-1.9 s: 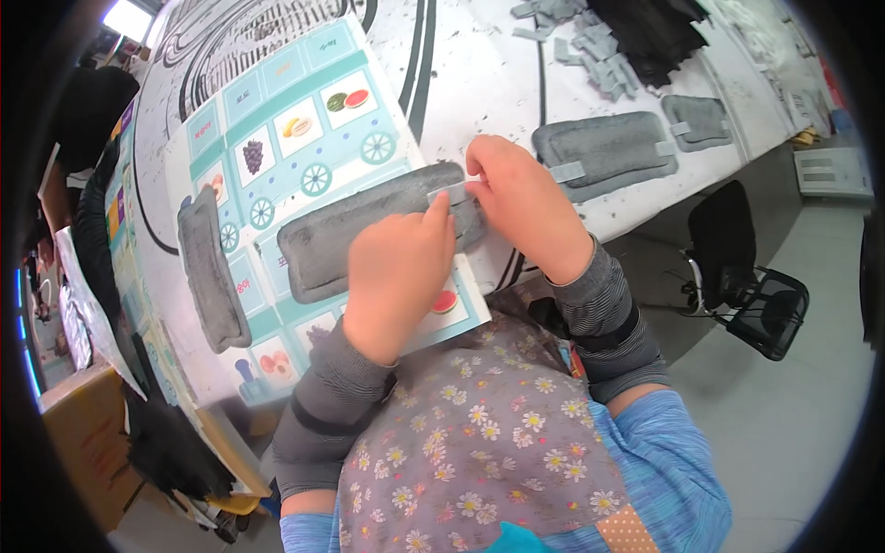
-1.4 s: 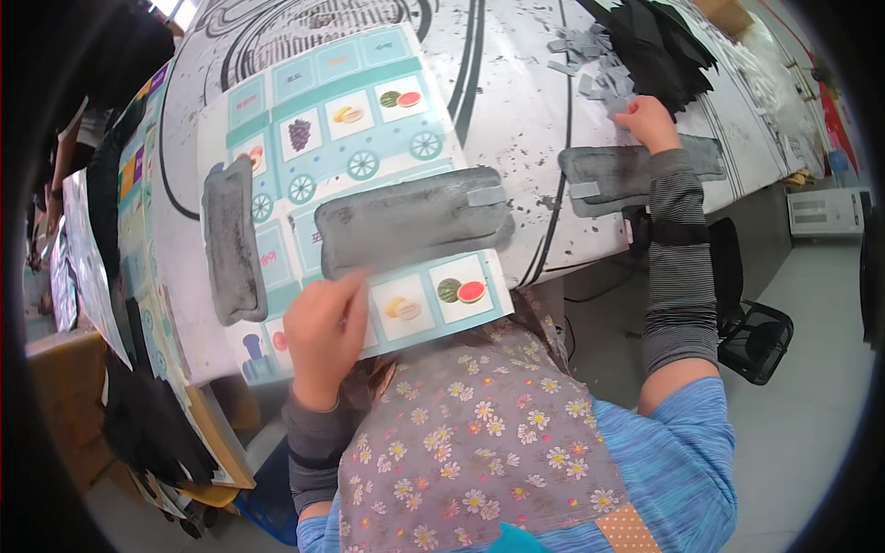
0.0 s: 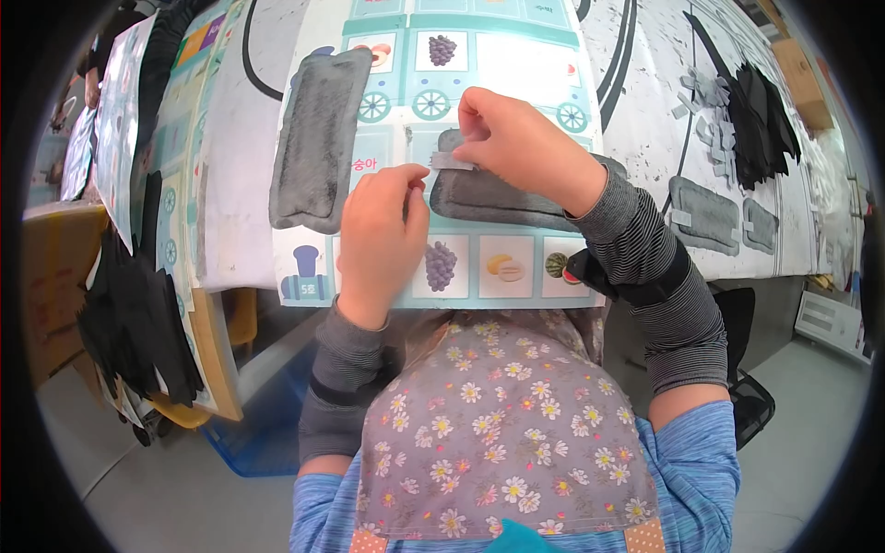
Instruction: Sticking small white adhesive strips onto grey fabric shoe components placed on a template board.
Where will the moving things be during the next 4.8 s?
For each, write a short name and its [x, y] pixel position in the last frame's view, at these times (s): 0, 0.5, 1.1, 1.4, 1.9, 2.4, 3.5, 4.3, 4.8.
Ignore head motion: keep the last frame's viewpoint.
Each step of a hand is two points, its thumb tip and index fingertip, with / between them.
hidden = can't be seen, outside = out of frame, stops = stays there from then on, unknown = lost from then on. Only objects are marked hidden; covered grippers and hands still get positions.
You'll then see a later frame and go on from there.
left hand: [411, 192]/[418, 171] [420, 193]/[434, 165] [426, 192]/[439, 168] [427, 192]/[438, 166] [438, 199]/[454, 163] [438, 198]/[454, 163] [438, 200]/[450, 166] [469, 198]/[464, 171] [460, 210]/[460, 175]
right hand: [462, 151]/[474, 132] [467, 152]/[477, 130] [468, 152]/[479, 127] [472, 151]/[478, 129] [503, 193]/[480, 169] [493, 165]/[501, 166] [799, 257]/[800, 255] [695, 237]/[692, 219] [626, 190]/[622, 164]

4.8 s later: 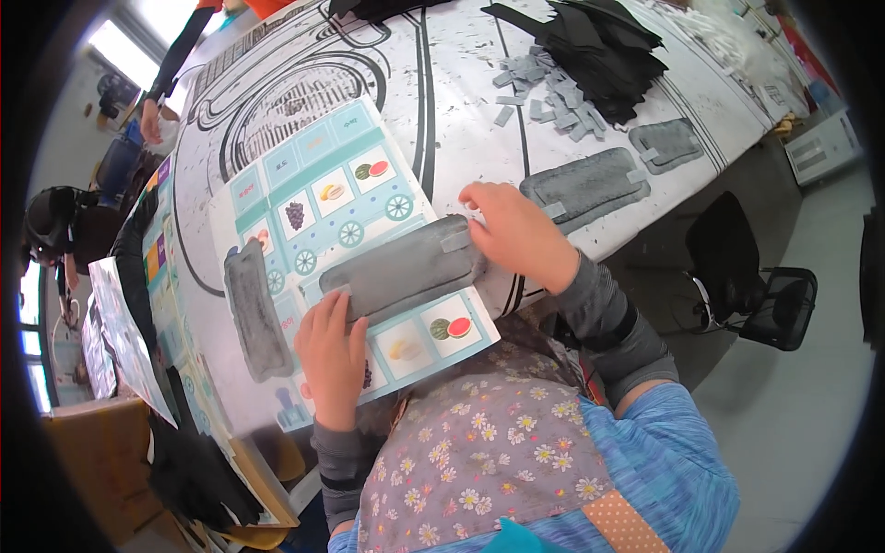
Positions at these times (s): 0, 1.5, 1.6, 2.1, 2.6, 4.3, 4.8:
grey fabric shoe pad: [404, 268] [433, 254] [435, 262] [733, 60] [697, 99] stops
small pale adhesive strip: [455, 242] [489, 228] [542, 197] [662, 131] [712, 106] hidden hidden
small pale adhesive strip: hidden [366, 271] [362, 273] [594, 134] [680, 94] hidden hidden
small pale adhesive strip: hidden hidden hidden hidden hidden [458, 200] [426, 305]
left hand: [359, 323]/[347, 299] [353, 352]/[345, 333] [349, 355]/[342, 337] [352, 351]/[348, 334] [351, 348]/[344, 334] [291, 381]/[287, 382] [300, 366]/[292, 367]
right hand: [483, 228]/[467, 210] [483, 220]/[473, 206] [488, 235]/[481, 219] [747, 104]/[742, 95] [714, 110]/[716, 112] [468, 190]/[465, 181] [447, 303]/[442, 297]

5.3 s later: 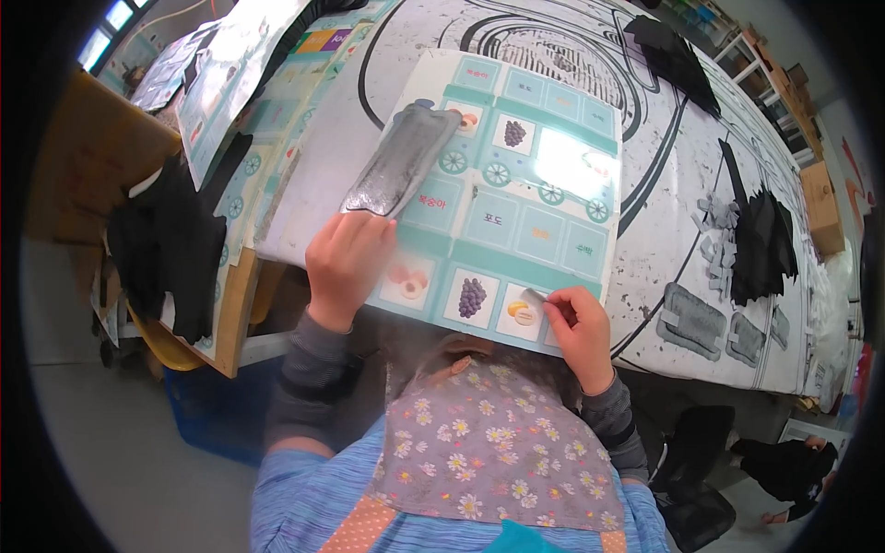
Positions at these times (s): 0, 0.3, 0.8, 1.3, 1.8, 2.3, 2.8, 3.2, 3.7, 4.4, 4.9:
grey fabric shoe pad: [402, 160] [441, 224] [419, 273] [420, 275] [422, 276] [421, 277] [420, 271] [406, 261] [369, 211] hidden hidden
small pale adhesive strip: [535, 296] [548, 291] [522, 231] [478, 234] [480, 238] [479, 240] hidden hidden hidden hidden hidden
left hand: [385, 227]/[385, 229] [417, 309]/[424, 309] [345, 339]/[345, 335] [346, 341]/[347, 336] [346, 339]/[346, 335] [347, 340]/[346, 334] [346, 337]/[344, 332] [312, 299]/[307, 295] unknown
right hand: [551, 310]/[555, 303] [559, 304]/[563, 299] [545, 227]/[544, 222] [495, 226]/[494, 225] [497, 231]/[496, 229] [494, 235]/[498, 231] [491, 261]/[483, 251] [471, 264]/[474, 265] [447, 232]/[450, 231] [670, 415]/[663, 404] [656, 464]/[656, 460]

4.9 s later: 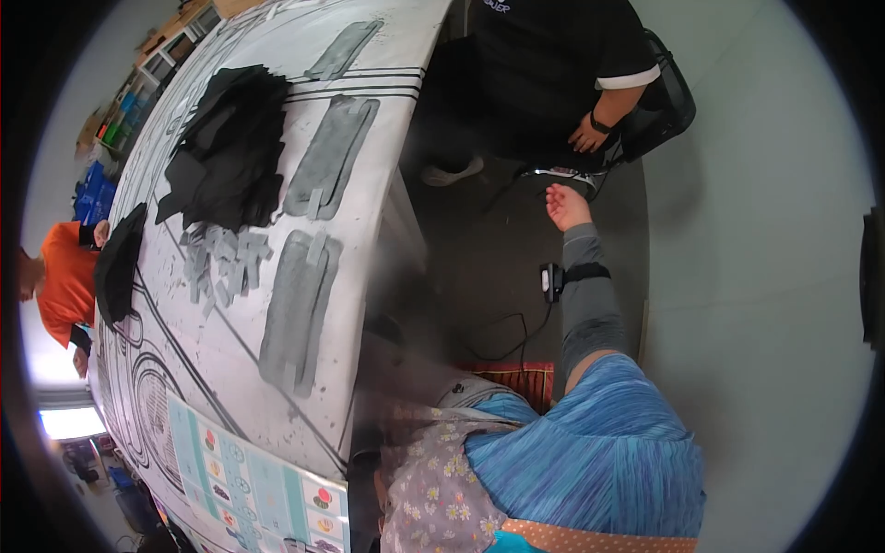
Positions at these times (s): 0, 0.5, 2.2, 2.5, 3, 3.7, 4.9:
black cable: hidden hidden [596, 185] [596, 185] [596, 185] [693, 132] [588, 189]
right hand: [556, 185]/[551, 184] [595, 148]/[594, 158] [588, 219]/[586, 220] [637, 133]/[638, 130] [622, 121]/[630, 126] [703, 107]/[696, 105] [581, 185]/[602, 189]

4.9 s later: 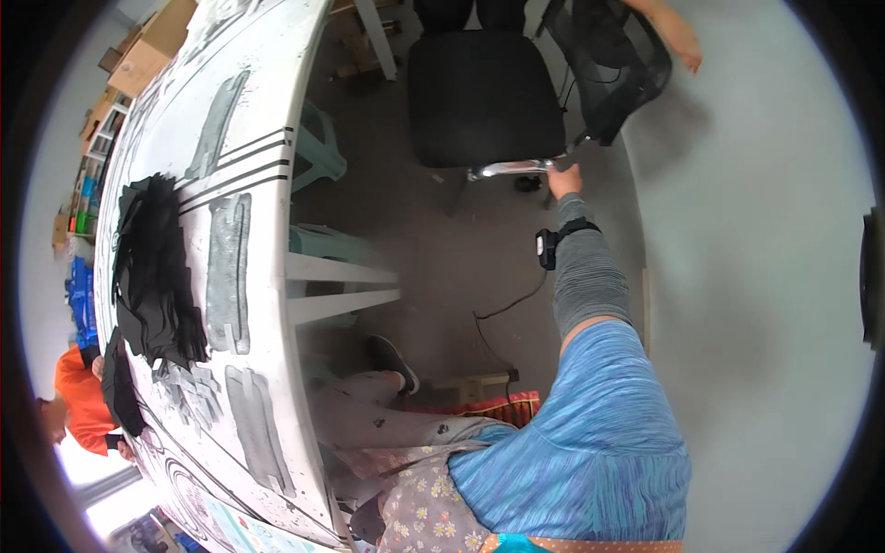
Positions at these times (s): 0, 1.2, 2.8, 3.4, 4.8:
black cable: [559, 166] [593, 67] [387, 61] [392, 74] hidden
left hand: outside [246, 534]/[241, 530] outside outside outside
right hand: [549, 167]/[575, 163] [603, 43]/[597, 43] unknown

